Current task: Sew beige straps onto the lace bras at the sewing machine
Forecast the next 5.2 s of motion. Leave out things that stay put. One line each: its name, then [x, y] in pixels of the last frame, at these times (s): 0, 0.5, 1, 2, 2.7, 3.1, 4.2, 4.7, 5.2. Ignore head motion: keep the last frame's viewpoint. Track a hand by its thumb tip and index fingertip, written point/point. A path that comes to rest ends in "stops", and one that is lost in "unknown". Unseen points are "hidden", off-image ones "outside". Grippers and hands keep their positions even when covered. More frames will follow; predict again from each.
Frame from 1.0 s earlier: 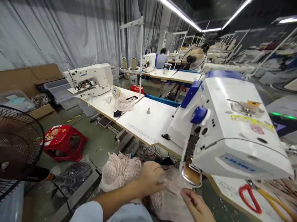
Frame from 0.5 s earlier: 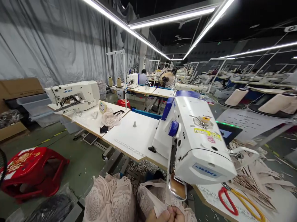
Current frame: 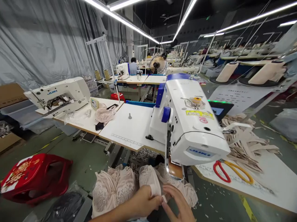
beige lace bra: [155, 185] [163, 185] [171, 184] [173, 185] [177, 186] [178, 185] [172, 172] [168, 166] [171, 168]
left hand: [163, 197]/[158, 205] [163, 187]/[165, 194] [174, 191]/[174, 189] [173, 198]/[172, 199] [177, 199]/[178, 202] [181, 197]/[179, 201] [165, 183]/[164, 162] [167, 182]/[176, 174] [175, 185]/[182, 171]

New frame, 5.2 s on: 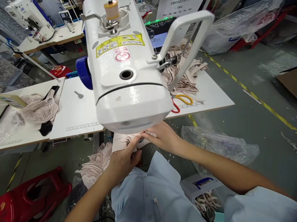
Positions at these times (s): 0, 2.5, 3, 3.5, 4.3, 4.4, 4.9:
beige lace bra: [129, 141] [128, 146] [127, 145] [131, 143] [154, 145] [150, 146] [145, 148]
left hand: [138, 152]/[139, 136] [138, 146]/[135, 136] [137, 146]/[134, 136] [138, 147]/[129, 133] [153, 167]/[154, 158] [150, 158]/[150, 163] [144, 155]/[147, 164]

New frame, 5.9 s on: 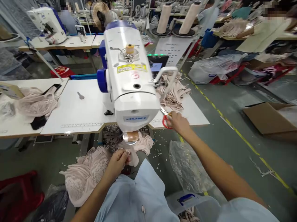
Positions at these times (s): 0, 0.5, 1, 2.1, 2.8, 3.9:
scissors with red and yellow handles: [167, 118] [151, 169] [145, 171] [140, 168] [162, 126] [169, 111]
beige lace bra: [135, 147] [130, 152] [130, 152] [129, 152] [128, 151] [131, 152]
left hand: [129, 151]/[129, 160] [125, 152]/[126, 161] [124, 159]/[125, 165] [123, 154]/[123, 163] [120, 150]/[123, 156] [136, 184]/[130, 148]
right hand: [168, 121]/[172, 115] [156, 172]/[152, 163] [147, 173]/[143, 166] [142, 170]/[139, 162] [161, 129]/[164, 124] [141, 138]/[137, 141]

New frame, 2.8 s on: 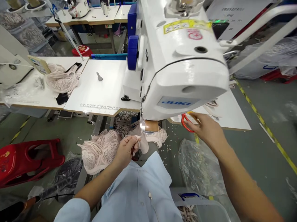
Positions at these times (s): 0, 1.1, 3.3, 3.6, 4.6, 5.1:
scissors with red and yellow handles: [188, 121] [200, 104] stops
beige lace bra: [145, 139] [149, 141] [141, 131] [140, 129] [144, 128] [161, 143]
left hand: [136, 137]/[138, 143] [153, 175]/[149, 137] [146, 140]/[146, 124] [147, 138]/[146, 125] [149, 139]/[145, 120] [161, 162]/[157, 138]
right hand: [187, 123]/[190, 118] [163, 129]/[157, 131] [160, 110]/[157, 107] [164, 113]/[161, 111] [161, 117]/[158, 116] [167, 139]/[163, 137]

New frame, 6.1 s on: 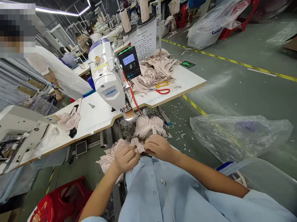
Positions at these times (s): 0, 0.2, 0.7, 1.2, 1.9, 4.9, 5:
beige lace bra: [145, 136] [143, 137] [141, 140] [156, 122] [117, 158] [113, 156] [113, 156]
beige lace bra: hidden hidden hidden hidden [137, 132] [135, 126] [139, 124]
right hand: [146, 146]/[145, 151] [143, 149]/[142, 154] [138, 141]/[137, 143] [192, 97]/[197, 101] [145, 134]/[142, 123] [142, 116]/[142, 121] [143, 109]/[144, 116]

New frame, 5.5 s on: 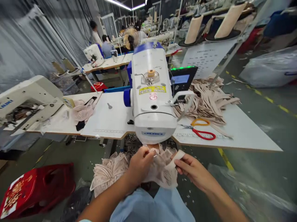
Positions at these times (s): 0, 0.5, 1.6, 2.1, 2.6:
beige lace bra: [161, 168] [157, 168] [156, 164] [157, 165] [159, 161]
beige strap: [175, 160] [168, 151] hidden hidden hidden
left hand: [153, 156]/[155, 156] [148, 157]/[151, 148] [153, 152]/[159, 151] [152, 151]/[159, 151] [150, 152]/[155, 150]
right hand: [174, 159]/[171, 160] [167, 149]/[167, 151] unknown

